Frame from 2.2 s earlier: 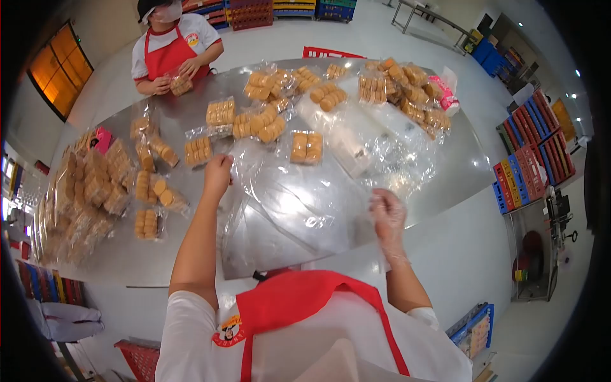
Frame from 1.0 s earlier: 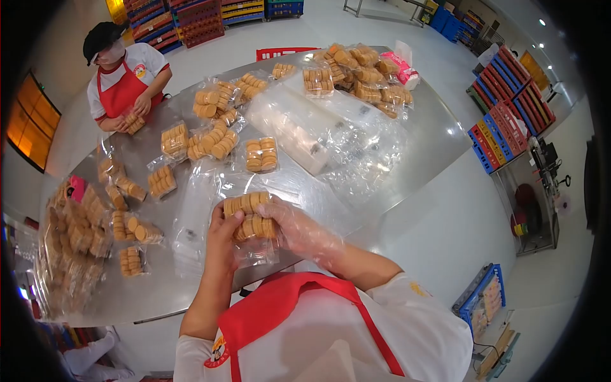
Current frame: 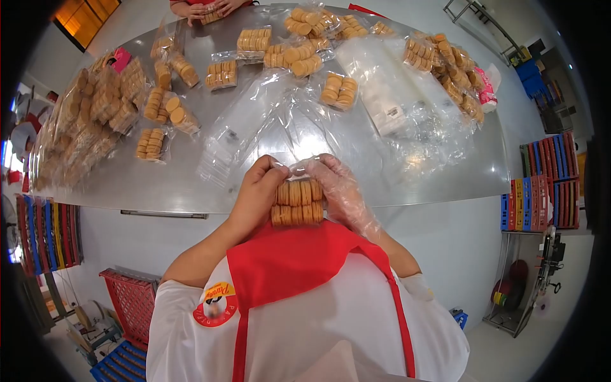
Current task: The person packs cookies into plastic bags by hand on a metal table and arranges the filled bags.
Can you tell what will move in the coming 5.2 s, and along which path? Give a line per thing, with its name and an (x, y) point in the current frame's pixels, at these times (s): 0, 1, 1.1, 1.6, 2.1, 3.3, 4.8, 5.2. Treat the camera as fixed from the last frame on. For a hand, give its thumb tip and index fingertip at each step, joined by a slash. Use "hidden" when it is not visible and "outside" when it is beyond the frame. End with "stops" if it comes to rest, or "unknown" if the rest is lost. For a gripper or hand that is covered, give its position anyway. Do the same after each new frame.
small clear pack of round cookies: (297, 202) (289, 215) (287, 215) (334, 183) (394, 209) (364, 143) (305, 90) (298, 97)
long clear plastic bag: (301, 134) (301, 134) (301, 134) (301, 134) (328, 141) (316, 116) (318, 98) (316, 128)
left hand: (283, 170)/(285, 172) (268, 192)/(277, 185) (264, 191)/(275, 186) (324, 172)/(327, 178) (345, 171)/(356, 166) (332, 155)/(344, 128) (293, 42)/(305, 36) (288, 108)/(325, 110)
right hand: (311, 162)/(303, 167) (302, 179)/(292, 184) (301, 182)/(292, 191) (377, 190)/(348, 146) (412, 217)/(405, 189) (366, 154)/(368, 121) (297, 111)/(330, 60) (299, 110)/(297, 79)

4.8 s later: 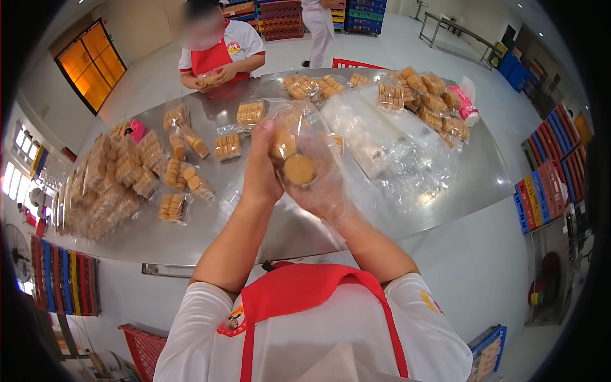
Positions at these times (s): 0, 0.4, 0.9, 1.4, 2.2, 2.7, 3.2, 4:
small clear pack of round cookies: (291, 153) (291, 159) (293, 182) (295, 179) (290, 173) stops
small clear pack of round cookies: (173, 207) (173, 207) (173, 207) (173, 207) (172, 210) (289, 241) (294, 242) (298, 243)
long clear plastic bag: (302, 158) (310, 183) (311, 200) (317, 199) (319, 196) (309, 194) stops
left hand: (269, 121)/(280, 112) (281, 170)/(311, 166) (317, 227)/(321, 231) (299, 239)/(302, 242) (163, 216)/(160, 212) (272, 212)/(271, 211) (277, 220)/(275, 224) (279, 222)/(283, 218)
right hand: (282, 170)/(294, 130) (289, 170)/(282, 145) (285, 186)/(279, 172) (317, 207)/(301, 192) (361, 214)/(356, 211) (294, 208)/(287, 208) (298, 213)/(298, 219) (305, 216)/(304, 223)

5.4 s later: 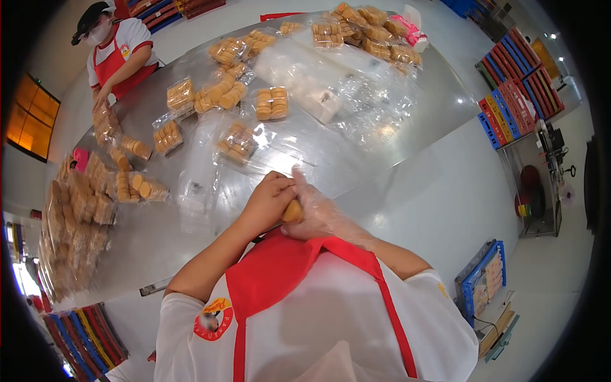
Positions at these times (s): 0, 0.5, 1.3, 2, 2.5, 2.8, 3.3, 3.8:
small clear pack of round cookies: (237, 142) (237, 142) (237, 142) (250, 155) (238, 144) (249, 141) (252, 143) (246, 130)
small clear pack of round cookies: (292, 210) (365, 189) (293, 153) (269, 163) (252, 152) (256, 147) (254, 145) (250, 136)
long clear plastic bag: (265, 160) (264, 161) (263, 164) (281, 170) (276, 166) (278, 162) (286, 168) (280, 158)
left hand: (294, 190)/(296, 185) (307, 173)/(309, 167) (310, 177)/(310, 153) (344, 209)/(331, 169) (336, 215)/(336, 194) (321, 210)/(331, 189) (265, 157)/(230, 149) (251, 154)/(226, 149)
right hand: (286, 225)/(296, 172) (379, 189)/(359, 173) (300, 168)/(292, 156) (279, 152)/(267, 149) (269, 141)/(264, 144) (272, 151)/(270, 152) (255, 162)/(252, 153) (274, 160)/(270, 162)

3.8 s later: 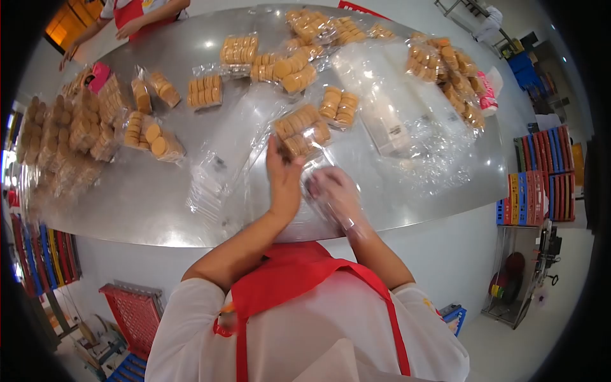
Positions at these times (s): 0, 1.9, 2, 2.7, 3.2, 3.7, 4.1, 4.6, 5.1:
small clear pack of round cookies: (298, 122) hidden hidden (332, 215) (281, 134) (333, 161) (323, 127) (321, 115) (321, 115)
small clear pack of round cookies: (308, 140) hidden hidden (388, 190) (331, 139) (340, 182) (326, 148) (322, 136) (322, 136)
small clear pack of round cookies: (163, 143) (163, 143) (163, 143) (163, 143) (163, 143) (163, 143) (163, 143) (160, 141) (241, 152)
long clear plastic bag: (319, 164) hidden hidden (422, 115) (373, 122) (348, 202) (326, 173) (314, 171) (324, 171)

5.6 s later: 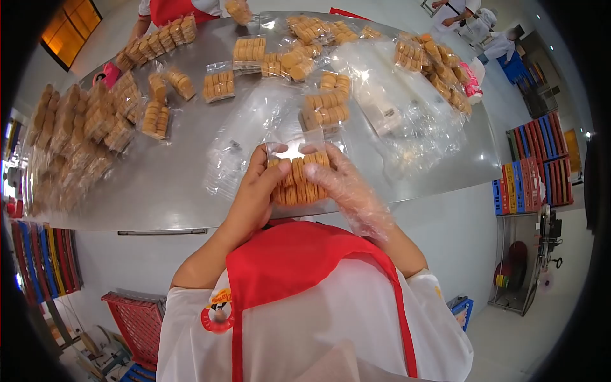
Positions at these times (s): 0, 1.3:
small clear pack of round cookies: (298, 179) (300, 213)
left hand: (288, 167)/(284, 146) (281, 186)/(278, 189)
right hand: (306, 166)/(305, 149) (304, 181)/(302, 183)

